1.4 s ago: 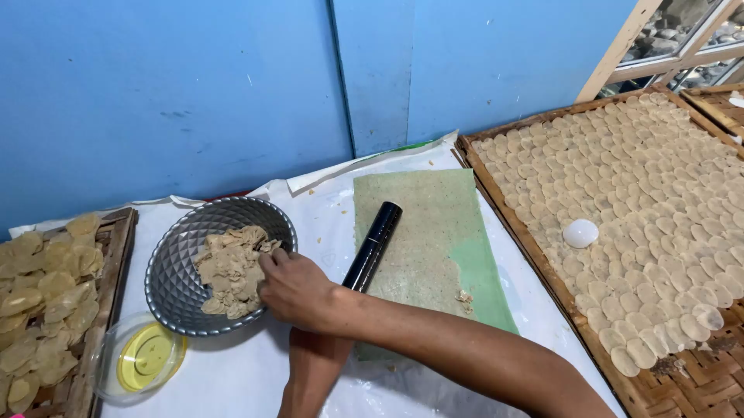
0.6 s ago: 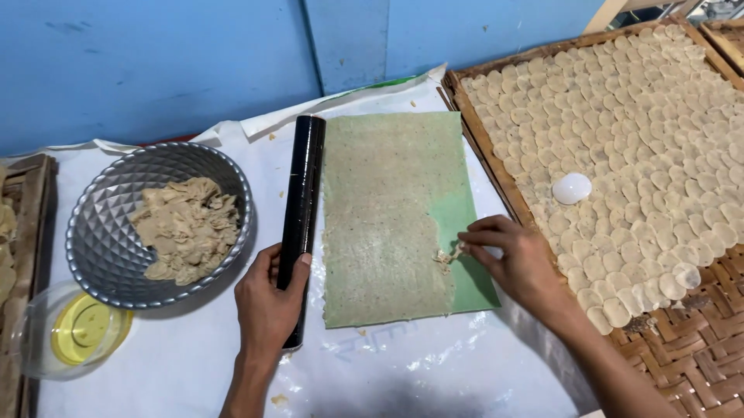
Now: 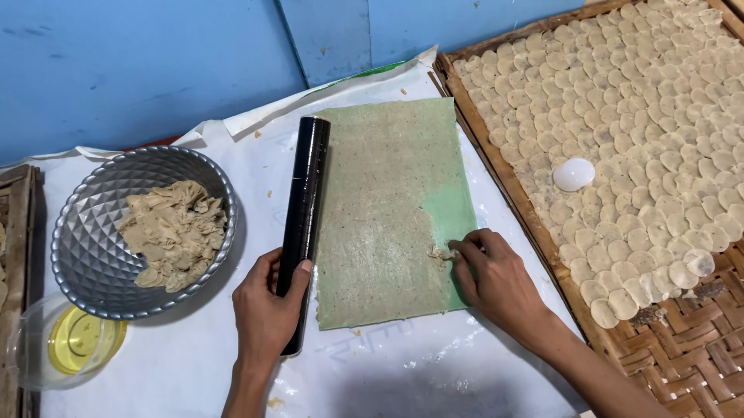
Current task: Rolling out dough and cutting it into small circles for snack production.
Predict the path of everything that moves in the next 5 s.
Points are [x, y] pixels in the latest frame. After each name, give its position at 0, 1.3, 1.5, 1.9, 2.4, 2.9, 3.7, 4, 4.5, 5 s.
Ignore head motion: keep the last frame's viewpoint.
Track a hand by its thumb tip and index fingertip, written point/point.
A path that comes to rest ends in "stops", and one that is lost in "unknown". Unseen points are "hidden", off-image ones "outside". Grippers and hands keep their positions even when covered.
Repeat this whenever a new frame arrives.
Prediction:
black rolling pin: [300, 236] [307, 240] [308, 240] [310, 242] [312, 242] [319, 242] [387, 227] [408, 239] [404, 261] [401, 253]
left hand: [307, 269]/[287, 255] [312, 276]/[291, 258] [312, 276]/[291, 258] [314, 277]/[293, 259] [314, 279]/[294, 260] [320, 282]/[301, 260] [368, 289]/[352, 256] [372, 279]/[363, 248] [392, 274]/[401, 242] [402, 250]/[383, 212]
right hand: [458, 260]/[453, 246] [451, 264]/[448, 247] [453, 270]/[447, 249] [461, 262]/[459, 244] [456, 260]/[451, 248] [455, 259]/[451, 254] [444, 274]/[440, 259] [452, 274]/[444, 253] [466, 243]/[468, 219] [450, 219]/[452, 196]

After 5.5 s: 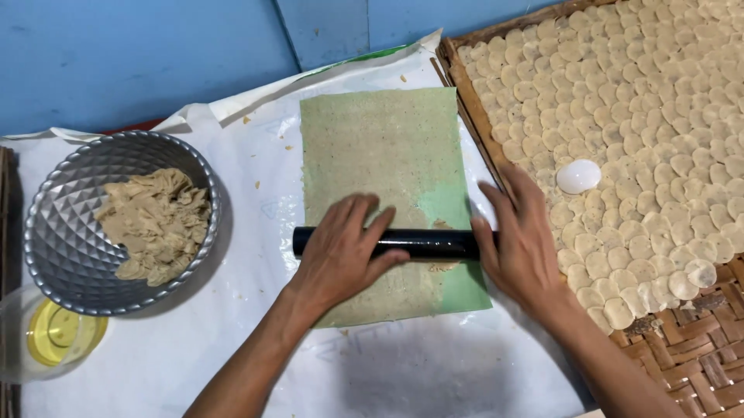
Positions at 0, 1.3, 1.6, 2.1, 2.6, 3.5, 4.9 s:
black rolling pin: [409, 244] [358, 242] [374, 264] [369, 256] [388, 290] [379, 281] [411, 364]
left hand: [405, 256]/[392, 208] [359, 228]/[335, 193] [376, 297]/[354, 249] [381, 267]/[340, 220] [362, 303]/[370, 284] [383, 295]/[349, 250] [391, 391]/[381, 356]
right hand: [472, 215]/[479, 183] [391, 191]/[405, 155] [418, 258]/[425, 207] [412, 228]/[420, 180] [443, 283]/[444, 240] [411, 263]/[422, 212] [440, 377]/[420, 348]

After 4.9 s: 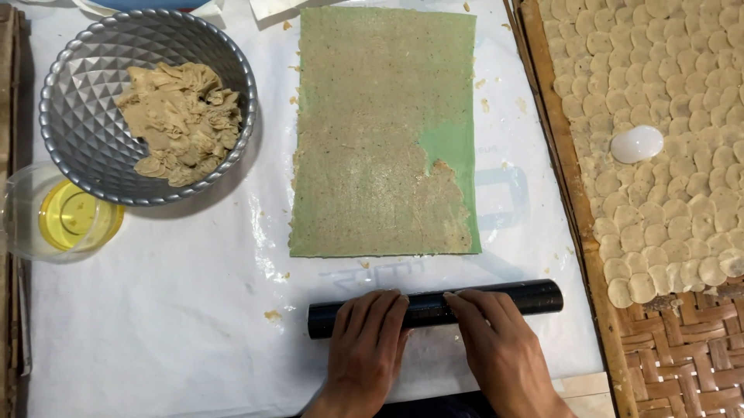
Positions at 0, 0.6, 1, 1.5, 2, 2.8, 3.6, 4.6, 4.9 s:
black rolling pin: [435, 309] [434, 307] [416, 269] [416, 206] [411, 227] [426, 266] [431, 303] [437, 304] [437, 301]
left hand: [410, 331]/[406, 298] [413, 324]/[405, 293] [403, 285]/[395, 252] [411, 180]/[381, 130] [408, 225]/[383, 177] [407, 311]/[402, 269] [411, 325]/[388, 290] [417, 323]/[394, 287] [419, 321]/[393, 284]
right hand: [462, 325]/[447, 295] [436, 247]/[438, 237] [472, 239]/[477, 216] [463, 150]/[476, 110] [459, 195]/[470, 149] [483, 287]/[496, 240] [434, 308]/[449, 270] [483, 241]/[478, 224] [471, 242]/[470, 231]

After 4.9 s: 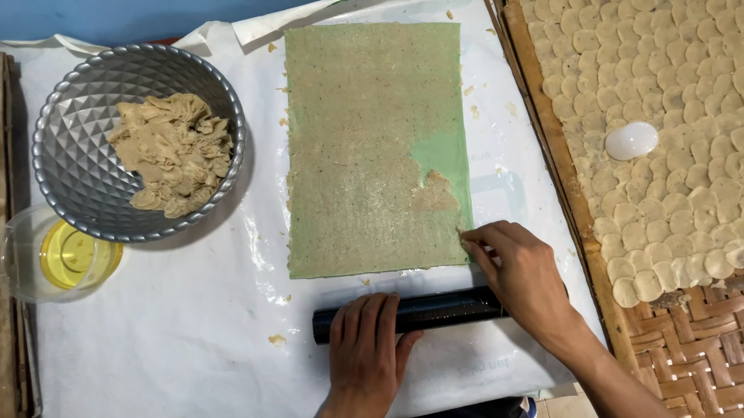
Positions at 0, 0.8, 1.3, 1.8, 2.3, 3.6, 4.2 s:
black rolling pin: [439, 310] [418, 252] [412, 240] [435, 296] [444, 319] [413, 268] [409, 225]
left hand: [422, 330]/[395, 295] [398, 272]/[386, 234] [407, 264]/[374, 215] [417, 334]/[397, 302] [414, 334]/[414, 308] [399, 289]/[384, 253] [397, 219]/[363, 174]
right hand: [469, 249]/[467, 237] [465, 221]/[468, 194] [462, 212]/[475, 158] [501, 325]/[499, 284] [469, 323]/[466, 292] [475, 242]/[481, 218] [454, 178]/[465, 129]

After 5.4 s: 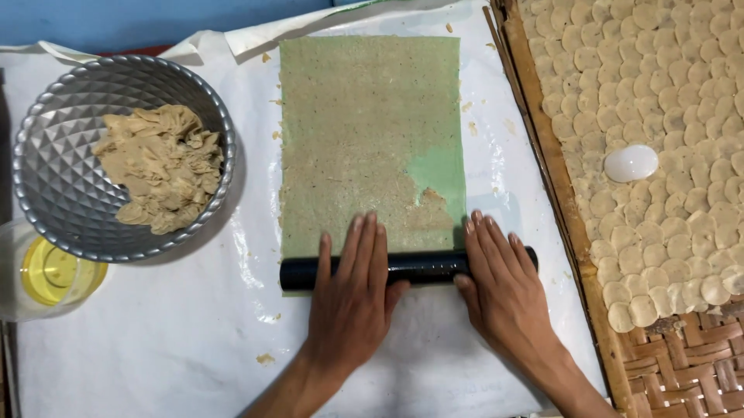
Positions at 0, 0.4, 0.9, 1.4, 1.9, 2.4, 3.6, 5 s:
black rolling pin: [408, 268] [406, 242] [412, 239] [419, 235] [414, 186] [419, 159] [434, 257] [447, 338]
left hand: [408, 280]/[381, 228] [405, 228]/[377, 180] [421, 228]/[382, 177] [405, 275]/[386, 223] [413, 154]/[383, 110] [410, 79]/[393, 51] [429, 308]/[401, 252] [429, 370]/[420, 331]
right hand: [459, 276]/[470, 224] [454, 236]/[471, 183] [459, 227]/[481, 175] [455, 275]/[466, 225] [449, 161]/[466, 116] [488, 59]/[497, 33] [473, 280]/[492, 230] [489, 301]/[487, 252]

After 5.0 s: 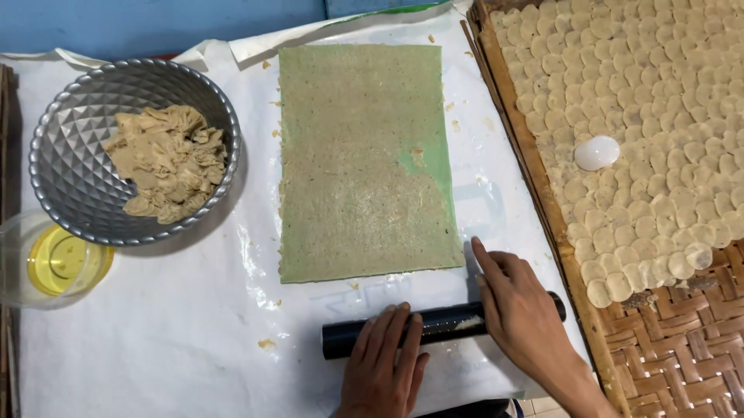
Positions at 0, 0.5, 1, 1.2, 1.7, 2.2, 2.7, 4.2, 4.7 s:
black rolling pin: [444, 324] [441, 324] [428, 326] [420, 330] [419, 322] [432, 316] [445, 315] [451, 317] [449, 342]
small pinch of dough: hidden hidden hidden hidden hidden [187, 139] [440, 183] [453, 216] [453, 216]
left hand: [429, 358]/[418, 318] [426, 354]/[417, 317] [413, 334]/[410, 312] [407, 330]/[406, 314] [411, 322]/[410, 305] [421, 333]/[416, 304] [430, 336]/[425, 305] [433, 333]/[425, 302] [415, 341]/[420, 320]
right hand: [481, 286]/[477, 241] [481, 249]/[488, 252] [324, 193]/[314, 180] [197, 186]/[190, 160] [163, 153]/[180, 152] [267, 138]/[253, 122] [455, 183]/[454, 178] [434, 117]/[435, 102] [382, 49]/[381, 36]

